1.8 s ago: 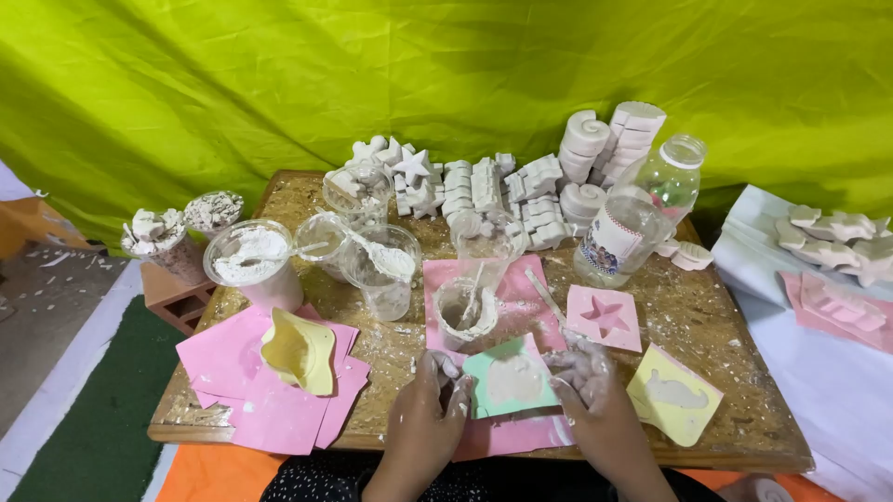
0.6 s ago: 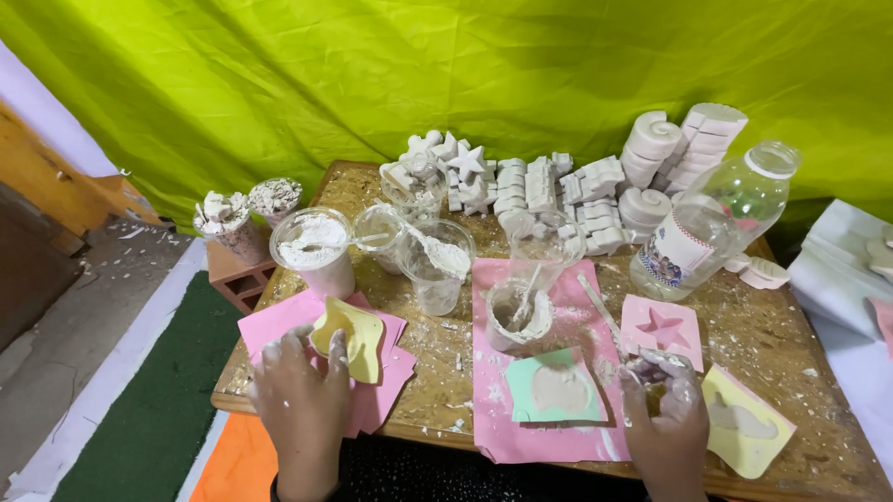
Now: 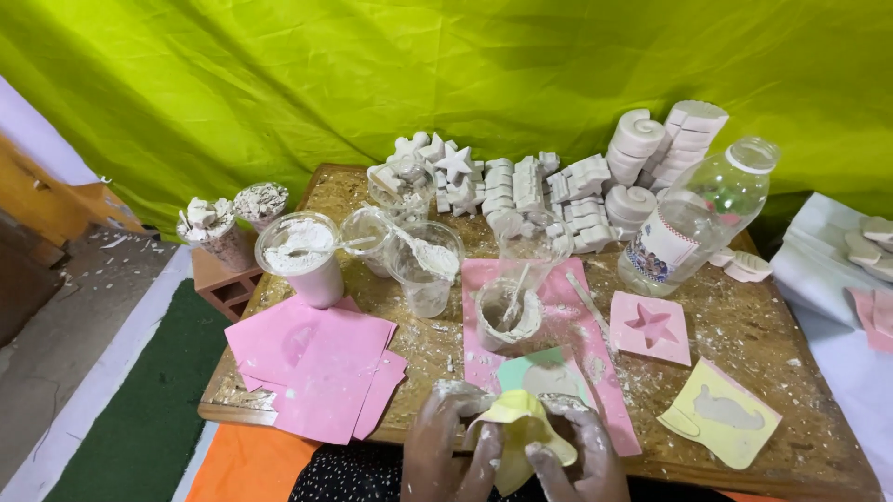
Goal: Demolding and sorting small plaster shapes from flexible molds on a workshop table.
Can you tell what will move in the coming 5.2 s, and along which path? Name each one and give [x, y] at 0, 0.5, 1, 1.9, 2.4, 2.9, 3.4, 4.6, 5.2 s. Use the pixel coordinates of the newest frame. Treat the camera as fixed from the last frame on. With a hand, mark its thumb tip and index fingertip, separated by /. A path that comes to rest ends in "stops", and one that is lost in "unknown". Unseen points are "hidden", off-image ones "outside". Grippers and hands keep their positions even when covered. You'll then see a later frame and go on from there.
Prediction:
yellow shell mold: [519, 432] [545, 448] [540, 422] [534, 430] [783, 356] [771, 360] stops
plain pink paper sheet: [332, 376] [332, 376] [332, 376] [332, 376] [350, 363] [333, 360] [466, 408] [790, 408] [762, 410]
left hand: [494, 425]/[489, 408] [511, 439]/[508, 442] [519, 447]/[517, 429] [484, 409]/[502, 383] [341, 373]/[292, 349] [301, 354]/[283, 361] [391, 421]/[392, 409] [497, 402]/[496, 392] [488, 394]/[484, 386]
right hand: [534, 447]/[549, 412] [572, 430]/[563, 404] [555, 444]/[562, 407] [577, 455]/[572, 388] [830, 395]/[827, 375] [802, 409]/[806, 339] [564, 460]/[566, 397] [700, 459]/[705, 401] [716, 453]/[697, 394]

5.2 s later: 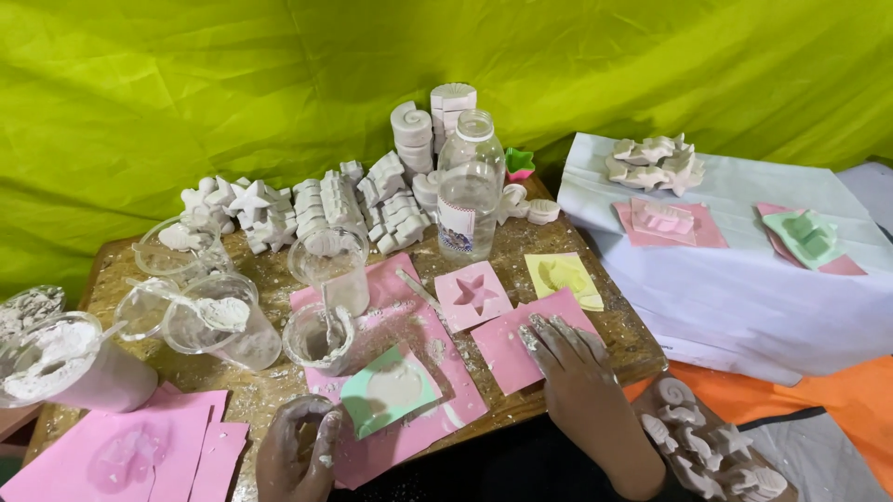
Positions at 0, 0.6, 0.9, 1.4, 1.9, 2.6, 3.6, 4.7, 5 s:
yellow seahorse mold with plaster: hidden [587, 330] [755, 274] [754, 208] [742, 227] hidden hidden hidden hidden
plain pink paper sheet: [527, 340] [590, 314] [753, 266] [751, 214] [736, 230] hidden hidden hidden hidden
plaster-coated mixing cup: [321, 339] [321, 339] [321, 339] [321, 339] [321, 339] [321, 339] [329, 377] [336, 377] [318, 342]
left hand: [333, 420]/[332, 412] [306, 417]/[306, 403] [293, 426]/[289, 414] [298, 418]/[296, 412] [310, 418]/[301, 409] [267, 389]/[258, 372] [332, 417]/[312, 349] [348, 405]/[316, 351] [335, 384]/[280, 344]
right hand: [558, 378]/[530, 334] [613, 353]/[603, 320] [752, 300]/[753, 255] [780, 232]/[795, 227] [778, 215]/[793, 192] [450, 291]/[445, 270] [375, 363]/[366, 327] [369, 382]/[366, 354] [369, 348]/[363, 319]

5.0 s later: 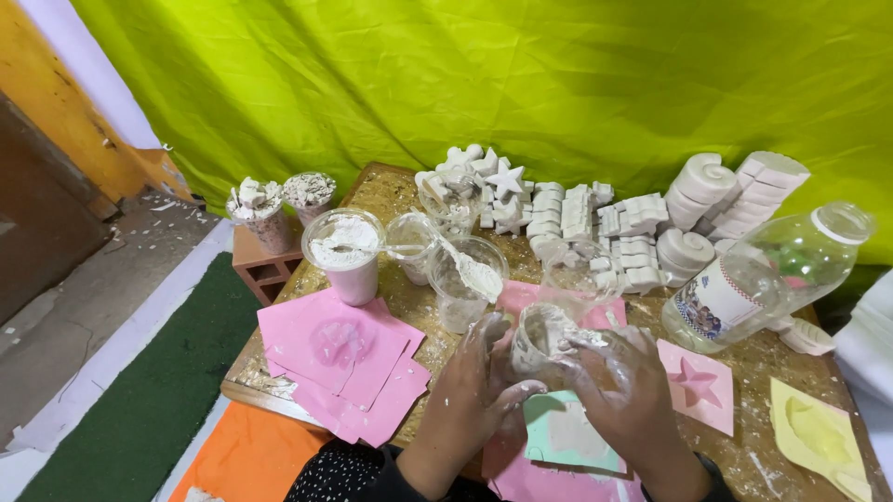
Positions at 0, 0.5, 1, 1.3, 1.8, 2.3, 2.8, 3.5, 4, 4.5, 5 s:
plastic cup of plaster powder: [346, 252] [346, 252] [348, 252] [346, 261] [390, 320] [472, 369] [487, 377] [492, 376] [382, 312] [349, 256] [353, 264]
clear plastic powder spoon: [381, 248] [381, 248] [380, 250] [379, 260] [409, 364] [486, 417] [508, 399] [527, 389] [428, 284] [390, 220] [393, 219]
left hand: [534, 387]/[505, 323] [363, 274]/[278, 233] [356, 277]/[343, 273] [350, 283]/[335, 277] [377, 350]/[359, 334] [449, 397]/[442, 377] [470, 410]/[469, 375] [464, 405]/[463, 380] [369, 341]/[350, 335] [351, 283]/[335, 275] [329, 331]/[284, 307]
right hand: [574, 371]/[584, 341] [585, 363]/[595, 329] [638, 323]/[637, 309] [637, 324]/[637, 312] [627, 385]/[663, 330] [551, 468]/[564, 443] [557, 462]/[547, 441] [589, 413]/[565, 397] [649, 360]/[746, 354] [648, 338]/[670, 327] [617, 337]/[616, 323]

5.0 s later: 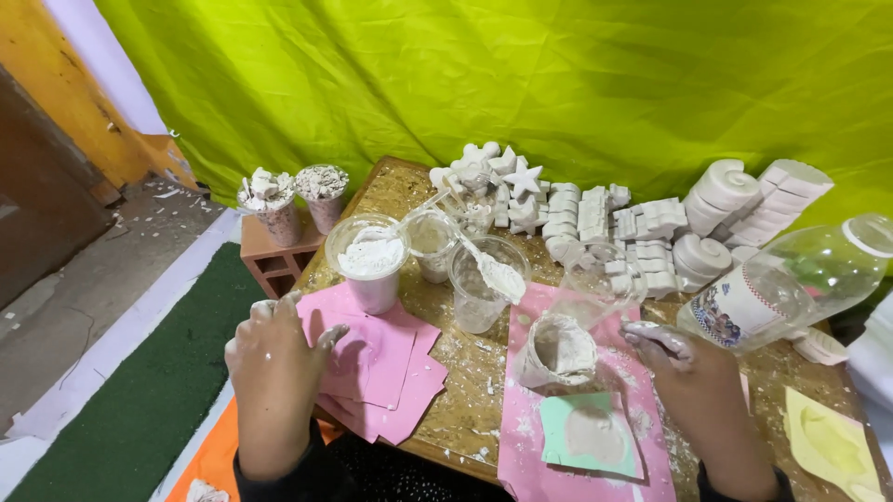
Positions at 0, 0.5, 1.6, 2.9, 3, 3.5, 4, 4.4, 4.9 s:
stained pink paper sheet: [363, 356] [402, 350] [685, 481] [780, 401] [797, 391] [693, 435] [731, 433] [713, 421] [763, 396]
left hand: [343, 330]/[297, 304] [338, 322]/[319, 301] [593, 458]/[596, 473] [594, 453]/[582, 409] [571, 453]/[570, 444] [545, 462]/[556, 469] [542, 406]/[543, 402] [548, 398]/[542, 397] [540, 400]/[538, 395]
right hand: [637, 343]/[634, 328] [636, 343]/[627, 339] outside/[698, 406] [784, 434]/[778, 447] [781, 435]/[773, 412] [730, 483]/[719, 454] [751, 447]/[755, 427] [750, 440]/[742, 435] [761, 443]/[742, 432]

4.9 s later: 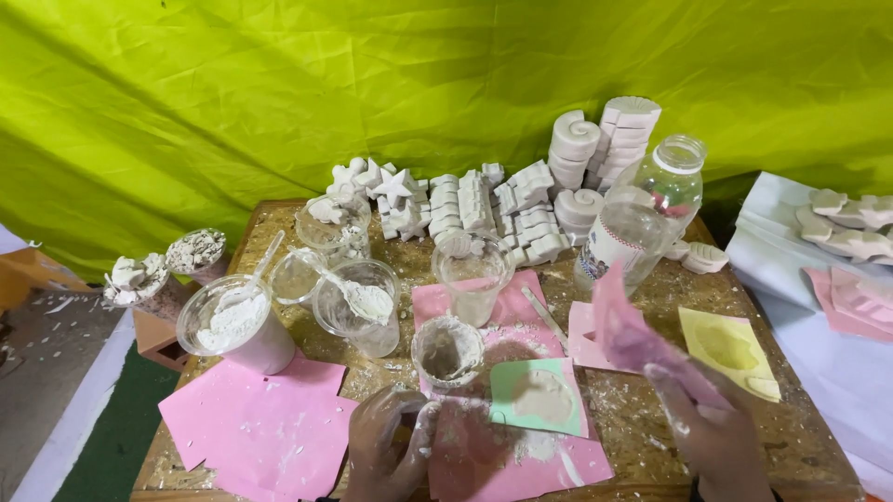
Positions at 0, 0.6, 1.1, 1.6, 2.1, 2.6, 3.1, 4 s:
stained pink paper sheet: [635, 335] [584, 429] [628, 324] [556, 398] [590, 431] [620, 325] [571, 387] [624, 448]
left hand: [428, 412]/[427, 406] [438, 421]/[444, 416] [440, 423]/[447, 414] stops
right hand: [660, 373]/[647, 366] [651, 417]/[630, 398] [662, 370]/[653, 354] [612, 426]/[565, 397] [632, 407]/[597, 379] [659, 364]/[642, 345] [629, 415]/[596, 388] [602, 458]/[559, 427]

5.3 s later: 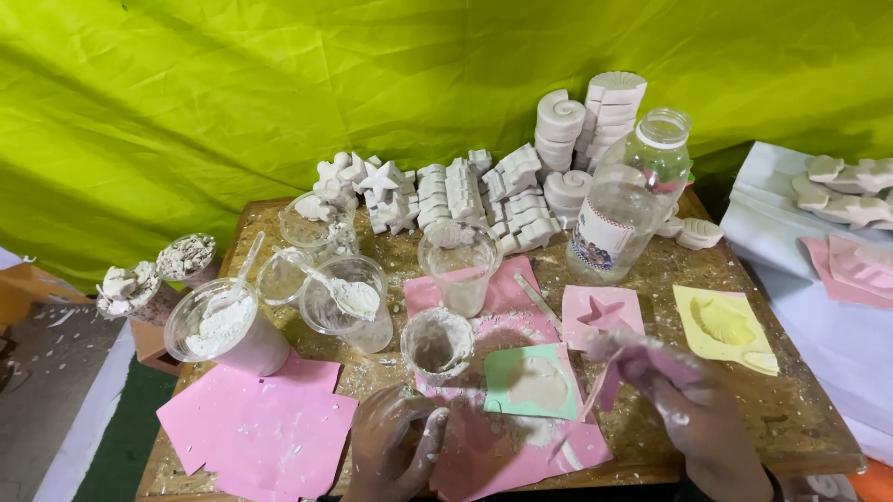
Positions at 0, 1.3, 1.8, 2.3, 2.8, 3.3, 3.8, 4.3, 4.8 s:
stained pink paper sheet: [621, 374] [655, 344] [632, 309] [634, 319] [612, 413] [638, 391] [650, 317] [625, 325] [605, 422]
right hand: [629, 364]/[604, 352] [657, 339]/[631, 328] [672, 328]/[665, 305] [649, 343]/[610, 329] [627, 419]/[609, 406] [642, 363]/[619, 366] [682, 329]/[684, 314] [646, 348]/[620, 344] [631, 420]/[620, 393]

